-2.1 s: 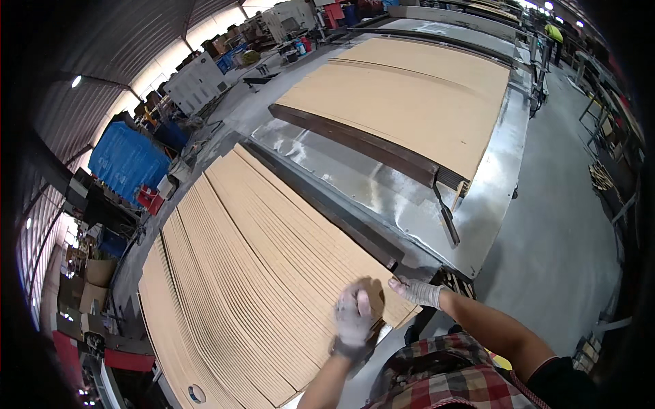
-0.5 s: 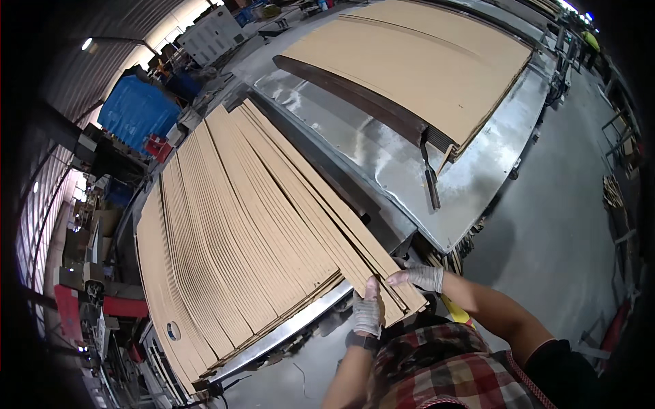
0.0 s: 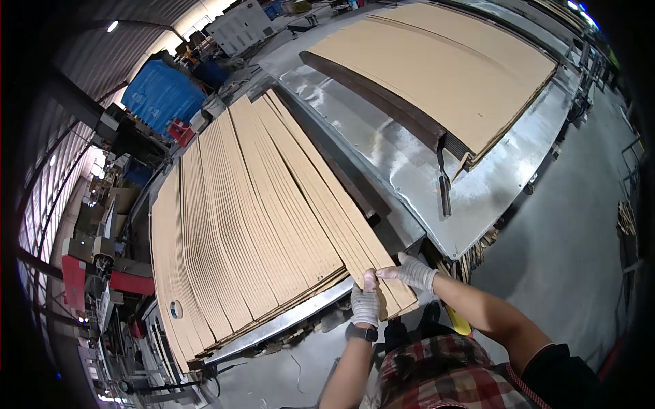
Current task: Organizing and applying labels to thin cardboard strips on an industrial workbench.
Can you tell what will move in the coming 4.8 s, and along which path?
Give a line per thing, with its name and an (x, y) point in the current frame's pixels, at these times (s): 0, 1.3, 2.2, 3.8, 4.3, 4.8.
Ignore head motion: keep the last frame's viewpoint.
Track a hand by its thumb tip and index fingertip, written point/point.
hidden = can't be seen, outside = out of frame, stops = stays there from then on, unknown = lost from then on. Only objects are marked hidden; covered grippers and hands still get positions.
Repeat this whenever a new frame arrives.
dark long-bladed knife: (443, 186) (448, 234) (396, 288) (407, 272) (450, 187) (476, 111)
bundle of cardboard offcut strips: (343, 204) (326, 198) (318, 176) (330, 172) (323, 174) (316, 168)
narrow bundle of cardboard strips: (320, 210) (304, 201) (300, 184) (315, 177) (308, 178) (302, 177)
left hand: (370, 271)/(369, 272) (366, 256)/(352, 227) (354, 229)/(335, 201) (357, 227)/(333, 199) (353, 228)/(331, 202) (350, 279)/(346, 275)
right hand: (380, 276)/(400, 254) (438, 269)/(438, 277) (405, 319)/(418, 318) (386, 289)/(395, 289) (434, 336)/(447, 331) (378, 247)/(391, 238)

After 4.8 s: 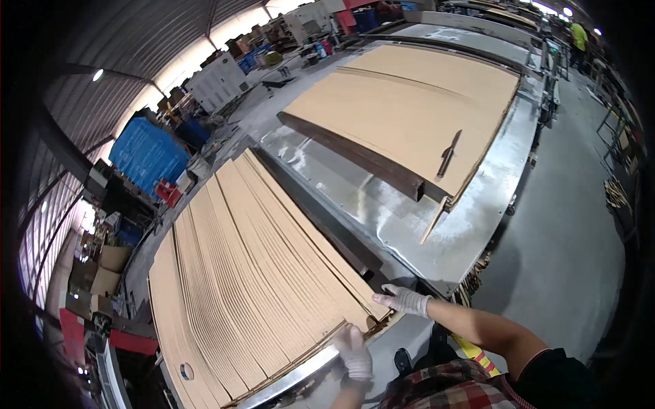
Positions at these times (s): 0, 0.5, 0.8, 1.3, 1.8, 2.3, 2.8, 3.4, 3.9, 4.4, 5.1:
bundle of cardboard offcut strips: (307, 233) (335, 267) (349, 277) (421, 336) (506, 358) (531, 291) hidden hidden hidden hidden hidden
narrow bundle of cardboard strips: (295, 242) (318, 274) (324, 283) (320, 268) (320, 268) (320, 268) (314, 251) (300, 245) (286, 226) (287, 226) hidden
dark brown metal bar: (322, 223) (322, 223) (322, 223) (322, 223) (322, 223) (322, 223) (322, 223) (322, 223) (322, 223) (291, 205) (243, 259)
left hand: (352, 330)/(348, 327) (407, 356)/(395, 347) (393, 348)/(385, 342) (436, 374)/(459, 355) (510, 354)/(492, 349) (533, 309)/(511, 308) (396, 327)/(377, 325) (396, 331)/(382, 328) (384, 321)/(376, 319) (357, 307)/(364, 307) outside
right hand: (374, 298)/(385, 286) (402, 340)/(400, 319) (415, 354)/(404, 344) outside/(517, 400) outside/(555, 401) (525, 274)/(534, 250) (345, 279)/(353, 276) (288, 249)/(299, 227) (268, 209)/(280, 198) (319, 230)/(317, 201) (255, 326)/(239, 317)

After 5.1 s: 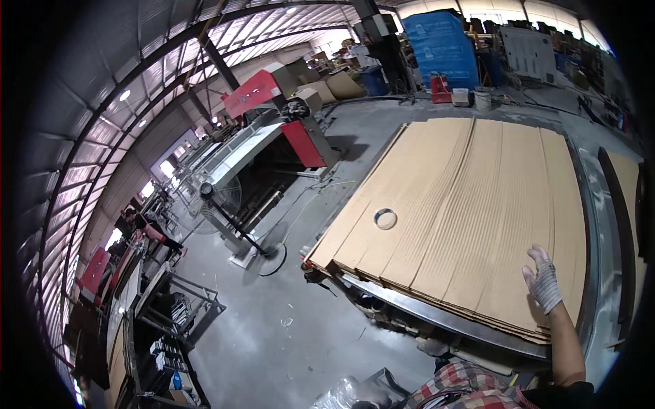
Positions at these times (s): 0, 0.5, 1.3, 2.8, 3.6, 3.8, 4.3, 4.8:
dark gray metal bar: hidden hidden (355, 194) (392, 172) (392, 148) stops
thin curled cardboard scrap: hidden hidden hidden (417, 129) (413, 116) (421, 125) (457, 105) hidden
left hand: (395, 403)/(385, 401) (331, 362)/(332, 367) (261, 253)/(265, 254) (341, 166)/(340, 168) (404, 123)/(404, 126) (409, 123)/(409, 125) (447, 101)/(459, 100) (506, 114)/(514, 108)
right hand: (527, 271)/(531, 252) (367, 231)/(367, 220) (328, 240)/(336, 236) (384, 173)/(392, 170) (412, 114)/(414, 115) (417, 126)/(417, 128) (455, 101)/(455, 103) (464, 177)/(456, 184)

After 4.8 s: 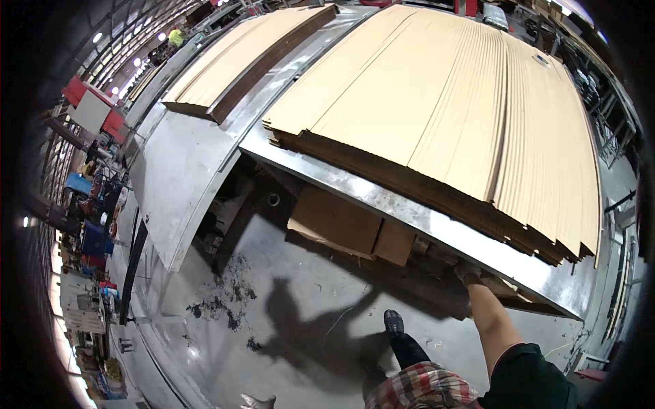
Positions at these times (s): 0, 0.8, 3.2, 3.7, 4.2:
long steel alignment bar: hidden (396, 300) (458, 236) (452, 203) (441, 186)
large stack of cardboard strips: (450, 118) (450, 118) (467, 124) (467, 102) (458, 90)
left hand: (274, 397)/(245, 395) (382, 269)/(379, 273) (231, 121)/(240, 129) (246, 104)/(253, 117) (260, 99)/(264, 109)
right hand: (451, 267)/(466, 253) (426, 380)/(453, 349) (589, 293)/(585, 302) (593, 280)/(592, 282) (600, 282)/(601, 283)

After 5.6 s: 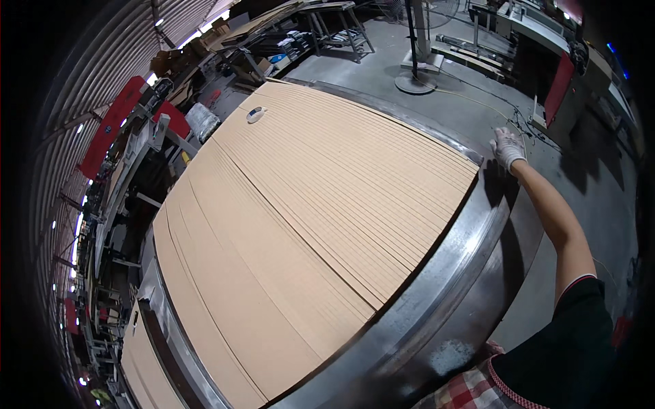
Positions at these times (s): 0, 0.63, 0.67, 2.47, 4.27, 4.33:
long steel alignment bar: (394, 317) (458, 301) (457, 299) (458, 356) (432, 322) (437, 321)
dark gray metal bar: (394, 110) (367, 107) (366, 104) (424, 127) stops
large stack of cardboard strips: (297, 225) (279, 210) (279, 210) (334, 255) (307, 239) (308, 242)
left hand: outside (208, 396)/(222, 399) (208, 394)/(221, 397) outside unknown
right hand: (488, 138)/(493, 138) (413, 123)/(427, 132) (405, 120)/(420, 129) (527, 178)/(528, 180) (514, 160)/(516, 162) (516, 164)/(519, 165)

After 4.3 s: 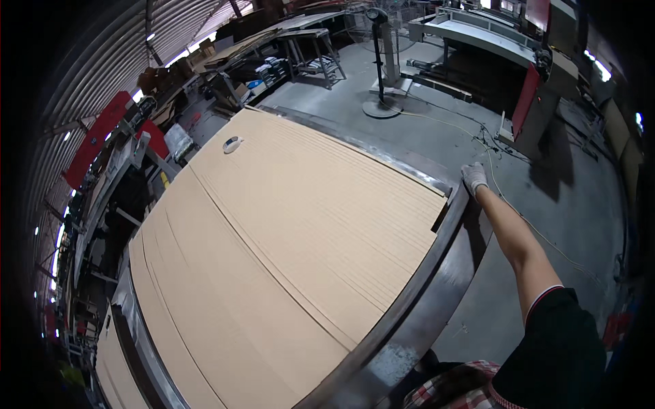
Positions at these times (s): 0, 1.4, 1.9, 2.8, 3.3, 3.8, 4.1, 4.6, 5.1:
long steel alignment bar: (389, 327) (509, 341) hidden hidden hidden hidden hidden hidden hidden
large stack of cardboard strips: (266, 251) (226, 241) (226, 241) (226, 241) (226, 241) (226, 241) (226, 241) hidden hidden
right hand: (464, 169)/(469, 170) (603, 236)/(595, 228) (465, 294)/(458, 286) (533, 189)/(531, 189) (479, 114)/(477, 120) (402, 72)/(400, 76) (360, 63)/(359, 66) (314, 70)/(313, 72) (274, 73)/(271, 77)

